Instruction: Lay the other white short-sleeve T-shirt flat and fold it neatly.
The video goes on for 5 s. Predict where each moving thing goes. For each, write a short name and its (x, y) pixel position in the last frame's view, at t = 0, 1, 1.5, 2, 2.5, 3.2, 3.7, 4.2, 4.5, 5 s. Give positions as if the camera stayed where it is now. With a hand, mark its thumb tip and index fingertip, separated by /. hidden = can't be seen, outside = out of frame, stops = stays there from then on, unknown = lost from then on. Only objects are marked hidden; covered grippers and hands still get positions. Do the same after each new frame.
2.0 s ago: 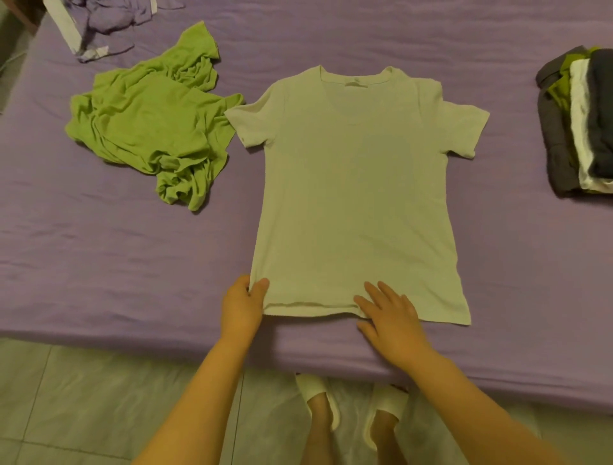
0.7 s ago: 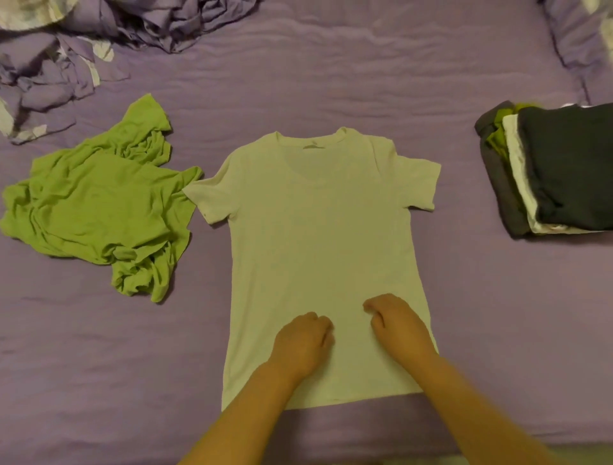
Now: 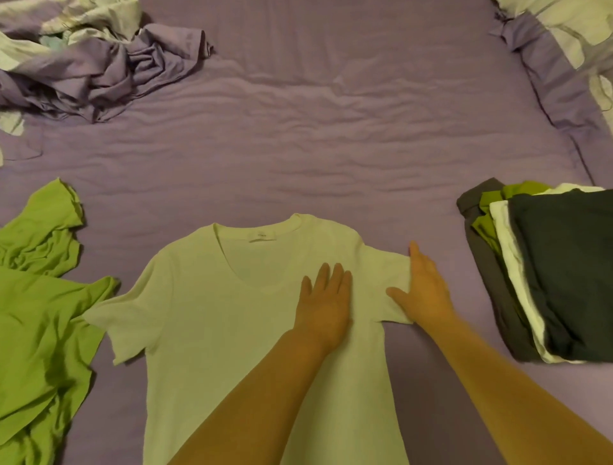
white short-sleeve T-shirt: (263, 369) (272, 370) (273, 356) (272, 362) (291, 372) (291, 372) (291, 372) (285, 372) (280, 354) (279, 316)
left hand: (344, 308)/(345, 265) (252, 316)/(244, 274) (122, 287)/(126, 266) (146, 284)/(135, 288) (231, 330)/(212, 291) outside/(261, 455) outside outside (225, 406)/(208, 423) (176, 279)/(194, 271)
right hand: (387, 287)/(412, 245) (314, 288)/(336, 273) (162, 324)/(188, 296) (171, 325)/(192, 282) (239, 371)/(255, 327) outside/(279, 440) outside outside (303, 407)/(331, 409) (323, 258)/(334, 263)

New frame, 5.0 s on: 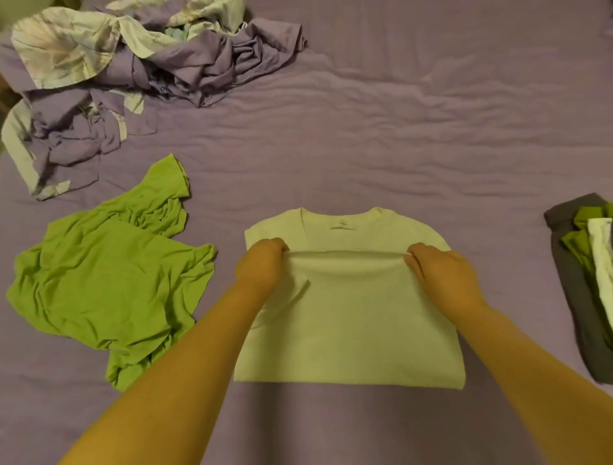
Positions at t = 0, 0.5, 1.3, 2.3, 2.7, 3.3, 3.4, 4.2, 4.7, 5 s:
white short-sleeve T-shirt: (350, 302) (352, 290) (351, 287) (316, 281) (306, 284) (297, 286) (301, 285) outside outside outside
left hand: (272, 255)/(284, 250) (289, 217)/(294, 201) (302, 255)/(292, 233) (360, 260)/(353, 254) (291, 256)/(295, 251) (276, 259)/(271, 268) (275, 257)/(275, 259) outside/(606, 234) outside outside/(612, 288)
right hand: (407, 254)/(415, 260) (416, 218)/(412, 213) (402, 251)/(409, 240) (364, 272)/(364, 242) (364, 295)/(374, 276) (320, 281)/(323, 279) (324, 278)/(325, 279) outside outside outside

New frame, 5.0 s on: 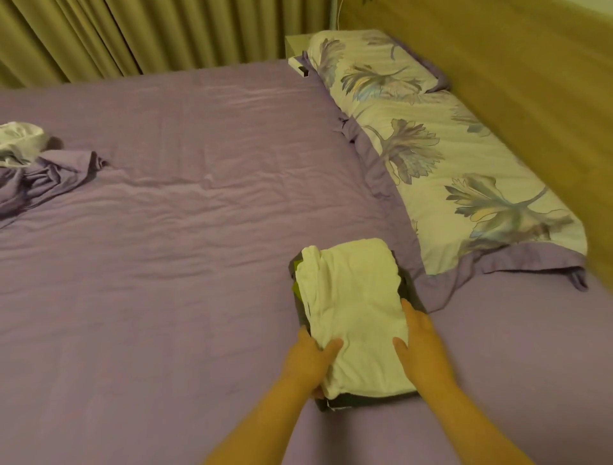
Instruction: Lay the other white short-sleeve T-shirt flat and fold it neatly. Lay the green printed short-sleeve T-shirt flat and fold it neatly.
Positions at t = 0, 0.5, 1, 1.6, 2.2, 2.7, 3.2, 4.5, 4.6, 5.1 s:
white short-sleeve T-shirt: (359, 316) (344, 309) stops
left hand: (342, 335)/(314, 321) outside outside unknown
right hand: (395, 334)/(403, 298) (364, 455)/(360, 418) outside unknown

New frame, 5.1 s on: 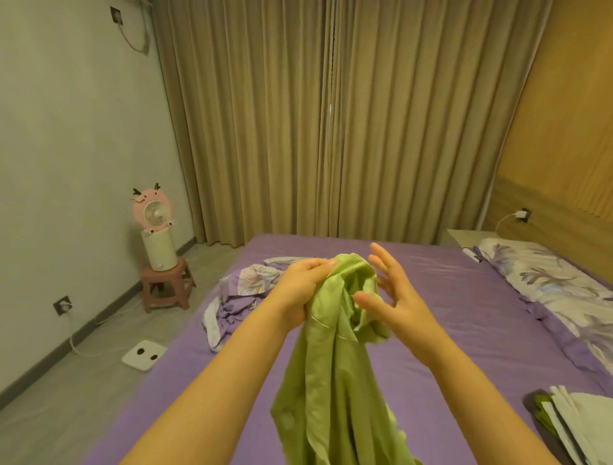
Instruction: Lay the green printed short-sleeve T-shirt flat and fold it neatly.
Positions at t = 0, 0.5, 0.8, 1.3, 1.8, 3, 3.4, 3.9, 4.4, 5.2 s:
green printed T-shirt: (337, 369) (309, 389) (317, 381) (307, 408) (320, 413) (343, 416) (345, 444) (404, 452) (445, 447) (428, 445)
left hand: (337, 263)/(347, 269) (317, 338)/(323, 322) (303, 298)/(312, 300) (326, 282)/(336, 293) (317, 304)/(309, 309) (330, 374)/(332, 370) (282, 346)/(284, 347) (317, 370)/(340, 351) (357, 306)/(355, 308) (329, 302)/(314, 308)
right hand: (357, 290)/(363, 251) (344, 249)/(336, 249) (369, 257)/(363, 256) (327, 319)/(333, 310) (343, 295)/(349, 297) (390, 260)/(376, 275) (466, 289)/(452, 301) (589, 306)/(567, 304) outside/(584, 299) (603, 303)/(584, 299)

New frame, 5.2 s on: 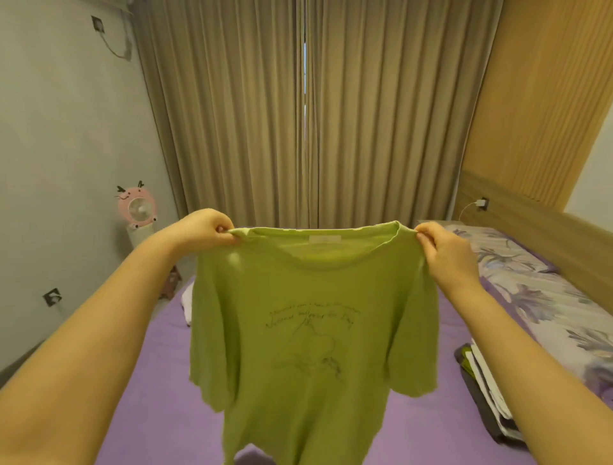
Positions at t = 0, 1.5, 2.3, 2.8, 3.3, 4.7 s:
green printed T-shirt: (311, 340) (294, 409) (307, 381) (304, 386) (318, 376) (319, 390)
left hand: (237, 239)/(227, 245) (262, 355)/(263, 357) (276, 335)/(272, 332) (357, 362)/(359, 351) (361, 346)/(361, 347) (324, 376)/(324, 366)
right hand: (420, 233)/(413, 233) (348, 363)/(343, 362) (345, 347)/(344, 337) (369, 385)/(381, 379) (390, 385)/(389, 384) (325, 375)/(332, 378)

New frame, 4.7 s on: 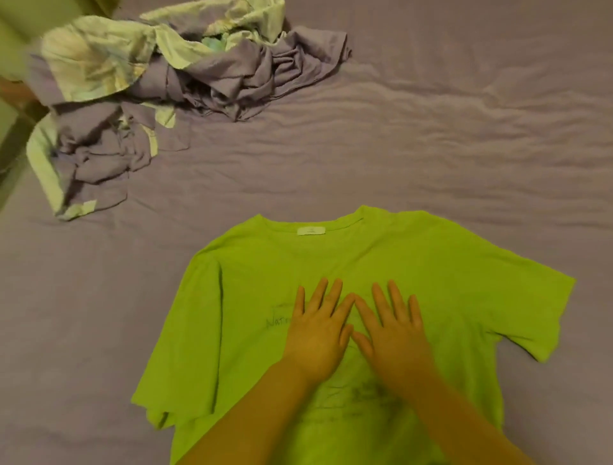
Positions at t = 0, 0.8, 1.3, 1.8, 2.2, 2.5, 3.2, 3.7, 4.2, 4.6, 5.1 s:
green printed T-shirt: (340, 360) (273, 347) (271, 337) (245, 332) (250, 332) (251, 337) (249, 340) (228, 338) (229, 331) (267, 333) (304, 357)
left hand: (352, 326)/(351, 294) (161, 317)/(162, 322) (163, 310)/(156, 296) (106, 274)/(112, 274) (114, 305)/(103, 312) (132, 317)/(125, 322) (95, 334)/(94, 330) (124, 332)/(123, 340) (111, 351)/(95, 369) (102, 348)/(100, 358) (217, 412)/(203, 376)
right hand: (353, 333)/(367, 319) (218, 261)/(207, 246) (206, 259)/(209, 255) (185, 239)/(189, 238) (184, 253)/(185, 245) (158, 342)/(157, 320) (142, 356)/(136, 328) (117, 309)/(117, 297) (131, 267)/(138, 259) (212, 240)/(216, 231) (226, 408)/(235, 374)

